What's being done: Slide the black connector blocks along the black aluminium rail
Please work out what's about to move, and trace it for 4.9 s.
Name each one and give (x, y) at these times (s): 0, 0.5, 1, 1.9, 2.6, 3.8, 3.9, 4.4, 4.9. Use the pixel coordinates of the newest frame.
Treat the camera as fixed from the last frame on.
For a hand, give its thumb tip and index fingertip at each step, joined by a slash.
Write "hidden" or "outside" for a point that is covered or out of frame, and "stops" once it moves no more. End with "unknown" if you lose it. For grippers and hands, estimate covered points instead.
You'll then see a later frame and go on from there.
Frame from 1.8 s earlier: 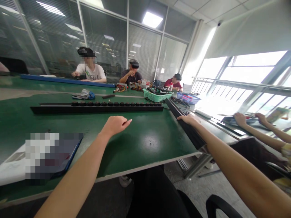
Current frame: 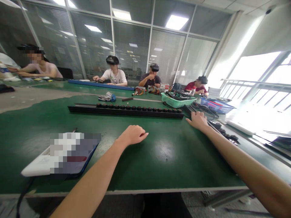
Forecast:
black aluminium rail with connector blocks: (127, 112) (127, 112) (123, 111) (125, 121) (127, 119) (124, 122) stops
left hand: (148, 133)/(140, 140) (146, 136)/(139, 141) (145, 137)/(140, 142) (137, 124)/(132, 112) (138, 122)/(133, 115) (134, 124)/(127, 118) (133, 125)/(127, 118) (130, 124)/(125, 117) (142, 123)/(138, 115)
right hand: (186, 119)/(192, 115) (152, 114)/(154, 106) (150, 116)/(151, 110) (153, 126)/(154, 120) (152, 125)/(153, 119) (149, 126)/(148, 119) (148, 127)/(148, 119) (146, 125)/(147, 115) (183, 121)/(185, 115)

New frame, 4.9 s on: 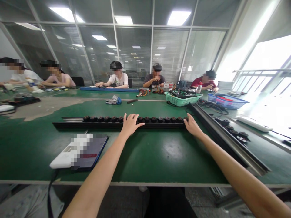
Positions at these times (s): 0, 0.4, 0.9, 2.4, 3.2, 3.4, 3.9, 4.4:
black connector block: (186, 120) (187, 121) (190, 122) (189, 122) (191, 122) stops
right hand: (185, 119)/(187, 114) (185, 121)/(186, 118) (188, 123)/(188, 121) (186, 122)/(189, 122) stops

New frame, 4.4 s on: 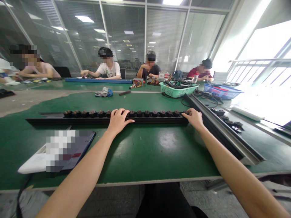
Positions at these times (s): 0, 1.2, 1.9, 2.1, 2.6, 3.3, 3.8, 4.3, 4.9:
black connector block: (187, 113) (189, 112) (194, 113) (195, 114) (195, 115) (195, 115) (198, 115) stops
right hand: (183, 114)/(186, 113) (185, 113)/(188, 112) (190, 114)/(192, 113) (192, 115)/(194, 114) (192, 116)/(196, 116) (197, 113)/(196, 111) (173, 111)/(177, 112) (174, 113)/(176, 113) (174, 112)/(174, 111)

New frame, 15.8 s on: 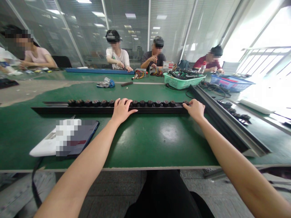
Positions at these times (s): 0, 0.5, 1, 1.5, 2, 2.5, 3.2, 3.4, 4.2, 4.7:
black connector block: (187, 104) (188, 103) (188, 104) (189, 104) (189, 104) (190, 104) (191, 104) (191, 104) stops
right hand: (184, 104)/(188, 106) (185, 104)/(188, 106) (185, 104)/(189, 106) (186, 104)/(189, 106) (186, 104)/(189, 106) (187, 104)/(190, 105) (188, 103)/(191, 105) (188, 104)/(191, 105) (190, 105)/(193, 105) (190, 104)/(194, 105)

